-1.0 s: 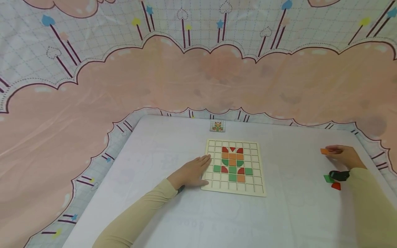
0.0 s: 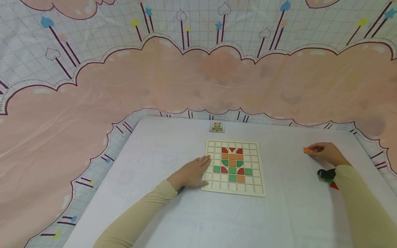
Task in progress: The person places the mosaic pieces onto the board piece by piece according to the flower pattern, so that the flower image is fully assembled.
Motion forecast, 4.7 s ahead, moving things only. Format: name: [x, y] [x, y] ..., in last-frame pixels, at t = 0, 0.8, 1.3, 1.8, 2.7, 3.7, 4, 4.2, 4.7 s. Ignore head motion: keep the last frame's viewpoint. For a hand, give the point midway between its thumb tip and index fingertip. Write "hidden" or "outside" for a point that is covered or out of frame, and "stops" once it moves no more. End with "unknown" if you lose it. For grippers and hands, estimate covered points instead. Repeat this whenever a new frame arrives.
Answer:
orange square tile: [308, 150] [294, 150] [271, 151] [245, 162] [224, 177] stops
right hand: [303, 152] [291, 153] [269, 153] [242, 163] [221, 178] [222, 178] [223, 178] [224, 177] [234, 171]

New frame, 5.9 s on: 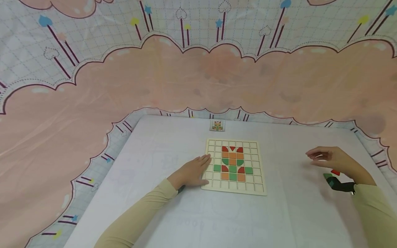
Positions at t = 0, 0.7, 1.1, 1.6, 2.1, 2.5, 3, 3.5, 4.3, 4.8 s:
red quarter-circle tile: [336, 172] [336, 172] [336, 172] [335, 170] [336, 168] [340, 170] [341, 173] [341, 174] [337, 169] [299, 159]
right hand: [304, 159] [335, 164] [335, 170] [331, 172] [326, 170] [333, 171] [335, 175] [335, 176] [332, 171] [294, 162]

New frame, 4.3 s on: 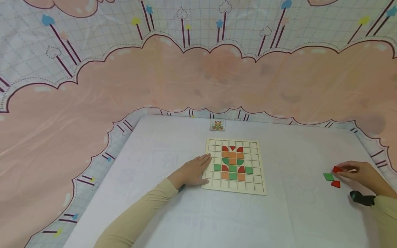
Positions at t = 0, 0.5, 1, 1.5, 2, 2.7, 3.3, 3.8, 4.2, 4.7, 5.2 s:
red quarter-circle tile: [337, 169] [299, 159] [261, 169] [251, 176] stops
red quarter-circle tile: [336, 184] [336, 184] [336, 184] [336, 184] [336, 184] [336, 184] [336, 184] [336, 184] [336, 184] [335, 184] [337, 174]
right hand: [331, 172] [294, 162] [256, 171] [246, 178] [247, 178] [248, 177] [285, 168] [321, 168] [333, 176] [332, 182] [336, 176]

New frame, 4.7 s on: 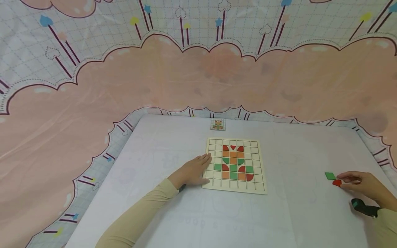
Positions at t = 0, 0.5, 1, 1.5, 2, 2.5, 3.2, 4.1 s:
red quarter-circle tile: [337, 183] [339, 173] [334, 169] [337, 171] [337, 171] [329, 164] [269, 154] [220, 172]
right hand: [333, 181] [338, 175] [328, 170] [333, 173] [335, 174] [325, 167] [267, 157] [217, 174]

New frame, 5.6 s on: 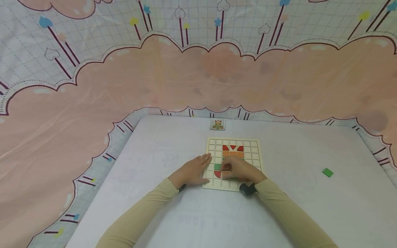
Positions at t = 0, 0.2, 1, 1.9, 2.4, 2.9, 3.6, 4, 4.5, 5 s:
right hand: [216, 175] [220, 174] [247, 164] [249, 171] [248, 175] [253, 171] [304, 163] [324, 168] [324, 174] [324, 174]

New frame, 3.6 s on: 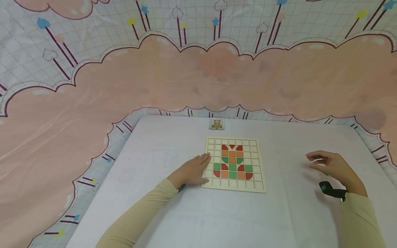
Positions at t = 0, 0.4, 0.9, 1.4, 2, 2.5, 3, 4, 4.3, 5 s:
green square tile: [326, 170] [326, 170] [326, 171] [326, 171] [307, 165] [263, 161] [240, 171] [233, 183] [232, 183] hidden
right hand: [303, 161] [323, 166] [323, 172] [322, 172] [303, 166] [259, 163] [235, 172] [229, 184] [230, 184] unknown

